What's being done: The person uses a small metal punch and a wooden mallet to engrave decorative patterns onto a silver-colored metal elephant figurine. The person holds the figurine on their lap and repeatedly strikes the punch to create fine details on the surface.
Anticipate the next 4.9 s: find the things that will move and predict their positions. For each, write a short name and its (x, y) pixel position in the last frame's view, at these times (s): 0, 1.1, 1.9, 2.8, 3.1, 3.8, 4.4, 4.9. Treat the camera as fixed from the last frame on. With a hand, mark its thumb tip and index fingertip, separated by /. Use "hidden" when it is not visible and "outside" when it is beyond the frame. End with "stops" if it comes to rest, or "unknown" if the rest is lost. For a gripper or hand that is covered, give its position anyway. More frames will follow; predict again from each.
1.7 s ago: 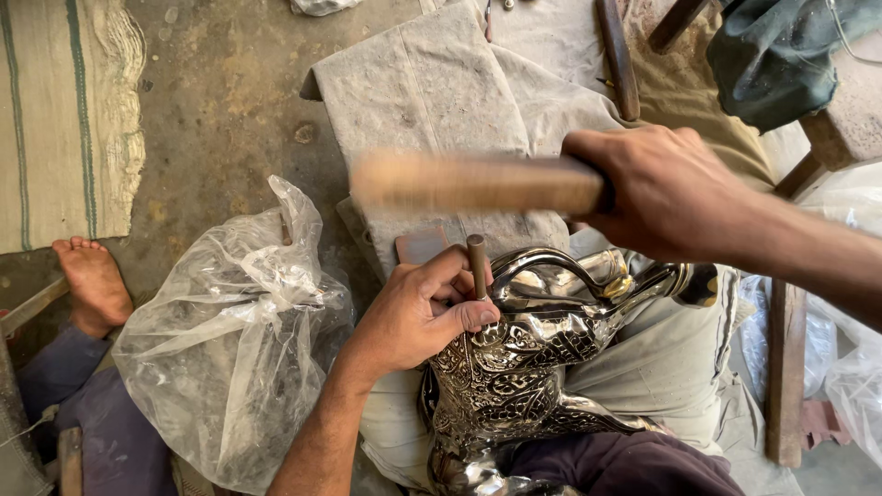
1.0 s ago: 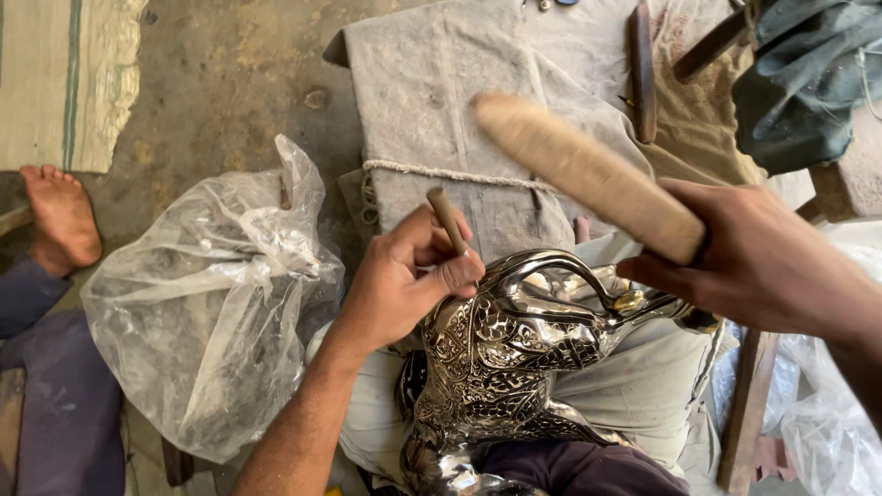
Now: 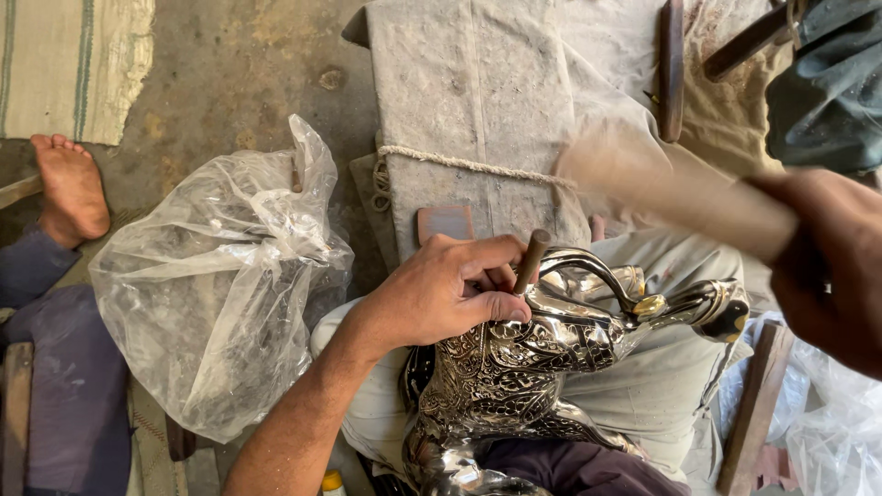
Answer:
wooden mallet stick: (724, 209) (757, 213) (705, 232) (745, 200) (739, 223) (770, 279) (725, 244) (483, 149)
small metal punch: (528, 266) (538, 253) (540, 252) (544, 252) (549, 252) (527, 230) (406, 275) (422, 282)
left hand: (534, 316)/(529, 278) (535, 304)/(536, 263) (539, 302)/(523, 276) (542, 295)/(532, 274) (544, 295)/(533, 272) (535, 268)/(538, 249) (424, 276)/(404, 249) (436, 278)/(427, 268)
right hand: (774, 260)/(756, 193) (761, 264)/(760, 195) (767, 275)/(759, 206) (768, 264)/(752, 205) (767, 281)/(765, 198) (787, 318)/(803, 251) (692, 320)/(713, 266) (558, 143)/(468, 70)

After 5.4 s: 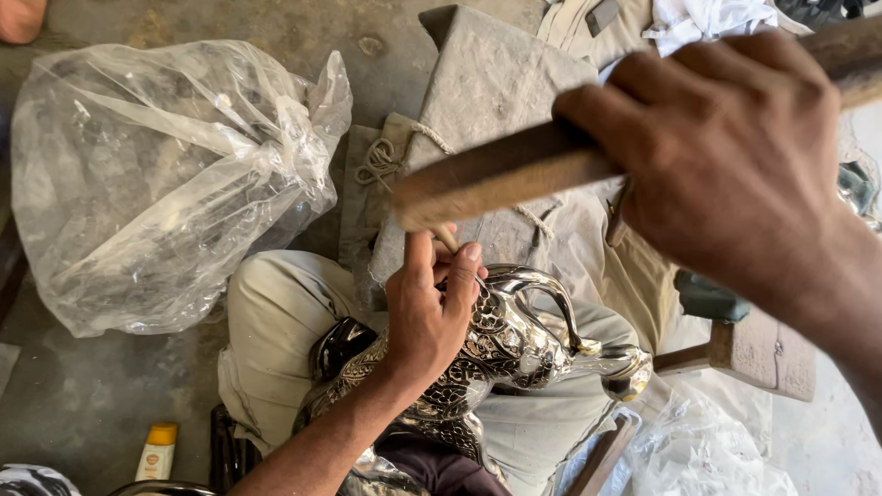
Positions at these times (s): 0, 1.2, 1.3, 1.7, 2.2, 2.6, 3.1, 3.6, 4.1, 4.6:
wooden mallet stick: (579, 152) (577, 152) (575, 125) (575, 150) (577, 151) (647, 185) (586, 146) (549, 138) (545, 184) (542, 128)
right hand: (622, 137)/(588, 119) (633, 115)/(603, 110) (632, 123)/(601, 125) (628, 120)/(593, 112) (635, 124)/(604, 109) (714, 201)/(679, 151) (646, 160)/(603, 92) (625, 159)/(586, 115) (601, 156)/(575, 122) (611, 151)/(576, 127)

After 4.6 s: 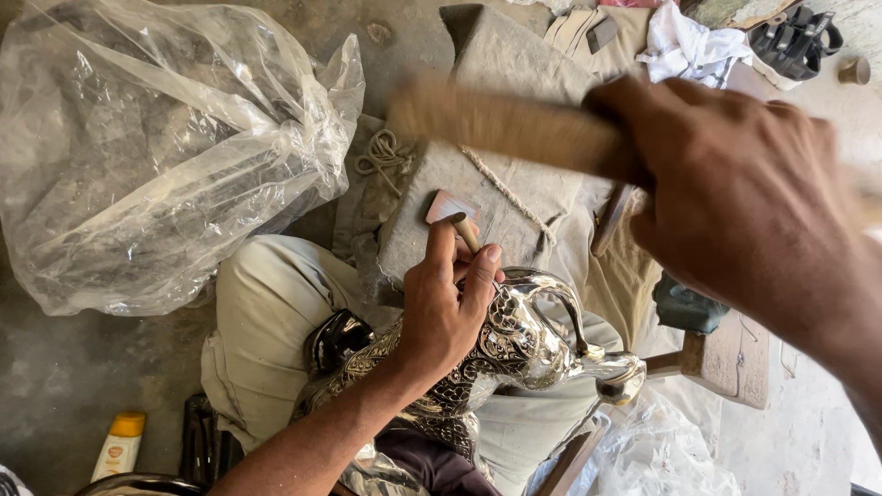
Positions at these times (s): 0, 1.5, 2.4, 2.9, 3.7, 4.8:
wooden mallet stick: (579, 138) (618, 254) (613, 399) (675, 416) (651, 451) (573, 333)
small metal punch: (473, 244) (430, 248) (252, 379) (480, 347) (415, 281) (81, 388)
silver engraved elephant figurine: (469, 369) (469, 369) (431, 359) (487, 397) (487, 397) (418, 361)
left hand: (493, 250)/(481, 246) (445, 248)/(436, 215) (270, 375)/(260, 357) (491, 365)/(495, 330) (435, 292)/(425, 269) (91, 409)/(76, 418)
right hand: (645, 167)/(612, 141) (651, 282)/(642, 236) (584, 388)/(593, 384) (629, 411)/(652, 411) (612, 448)/(628, 432) (552, 338)/(562, 308)

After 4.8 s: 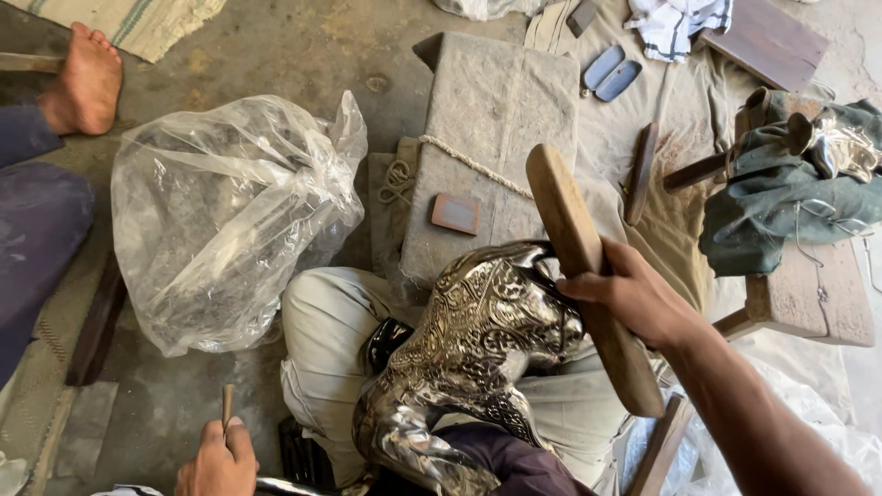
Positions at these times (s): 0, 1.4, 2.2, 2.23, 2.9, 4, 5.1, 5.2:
wooden mallet stick: (593, 282) (703, 290) (679, 194) (688, 179) (679, 170) (683, 178) (629, 262) (621, 259)
small metal punch: (227, 413) (460, 252) (511, 254) (511, 254) (510, 261) (515, 265) (488, 247) (489, 249)
left hand: (236, 427)/(229, 437) (499, 281)/(484, 258) (523, 290)/(511, 261) (522, 291)/(511, 261) (519, 296)/(506, 269) (520, 300)/(510, 273) (507, 281)/(493, 258) (505, 283)/(492, 260)
right hand: (567, 290)/(582, 264) (664, 332)/(707, 290) (676, 250)/(701, 191) (681, 251)/(693, 187) (665, 238)/(692, 181) (660, 253)/(673, 189) (667, 266)/(637, 235) (667, 264)/(641, 241)

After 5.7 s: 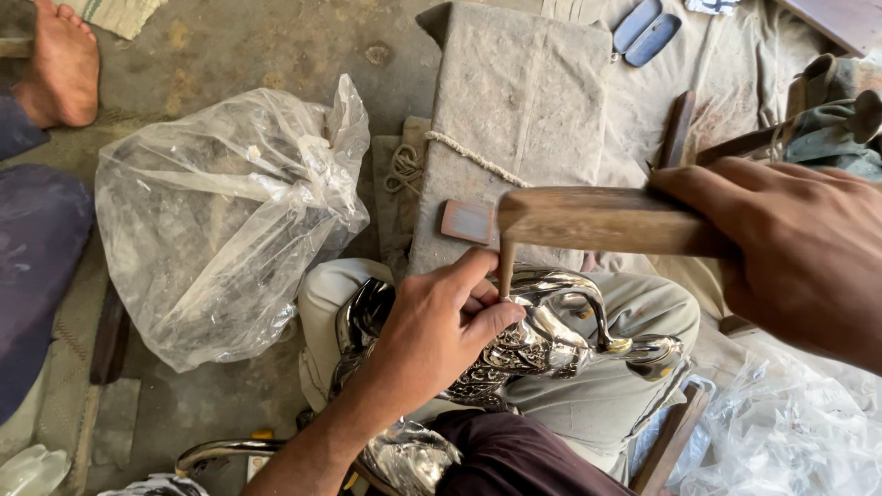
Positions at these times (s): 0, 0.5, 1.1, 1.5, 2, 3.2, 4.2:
wooden mallet stick: (648, 223) (675, 256) (699, 255) (659, 271) (662, 227) (680, 220) (724, 187)
small metal punch: (506, 269) (535, 275) (489, 253) (521, 268) (525, 267) (532, 270) (541, 266)
left hand: (519, 311)/(502, 286) (533, 320)/(524, 283) (513, 295)/(503, 263) (530, 304)/(520, 269) (540, 304)/(515, 278) (545, 307)/(521, 281) (545, 303)/(535, 269)
right hand: (697, 246)/(674, 183) (713, 288)/(693, 221) (743, 284)/(725, 219) (715, 301)/(683, 246) (724, 248)/(700, 195) (724, 264)/(705, 196) (715, 265)/(748, 196)

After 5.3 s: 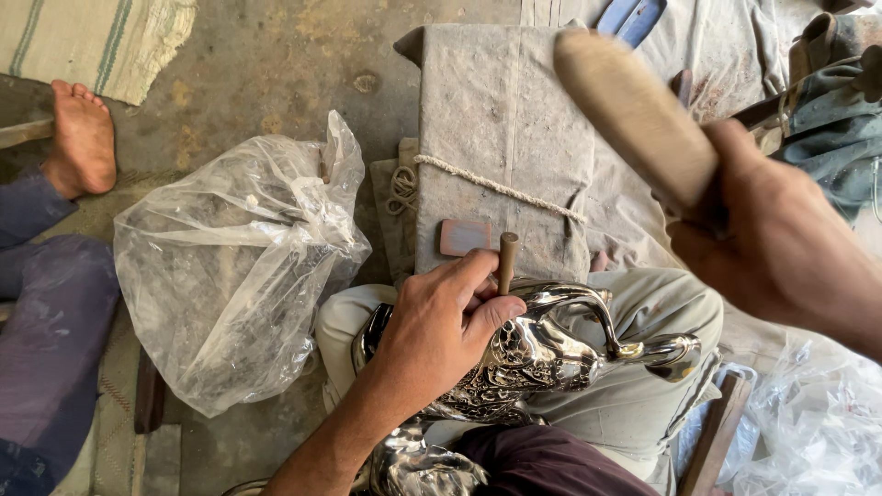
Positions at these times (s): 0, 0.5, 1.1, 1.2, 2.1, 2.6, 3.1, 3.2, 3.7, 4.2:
wooden mallet stick: (655, 138) (651, 207) (649, 247) (669, 279) (636, 366) (691, 368) (696, 364) (698, 365) (822, 347) (825, 307)
small metal punch: (506, 267) (506, 271) (498, 288) (470, 282) (375, 360) (374, 373) (403, 380) (409, 378) (537, 314) (565, 320)
silver engraved elephant figurine: (487, 376) (487, 376) (487, 376) (487, 376) (487, 376) (479, 341) (477, 353) (481, 357) (484, 404) (484, 404)
left hand: (524, 308)/(503, 281) (525, 303)/(502, 286) (512, 300)/(496, 288) (492, 301)/(479, 295) (404, 370)/(392, 351) (403, 381)/(392, 365) (425, 386)/(416, 364) (432, 384)/(420, 355) (538, 351)/(544, 299) (553, 357)/(568, 305)
right hand: (692, 229)/(701, 182) (708, 235)/(699, 164) (712, 261)/(681, 204) (731, 308)/(706, 236) (650, 374)/(611, 333) (669, 354)/(676, 358) (667, 351)/(669, 357) (668, 354)/(670, 359) (759, 362)/(797, 350) (737, 366)/(780, 315)

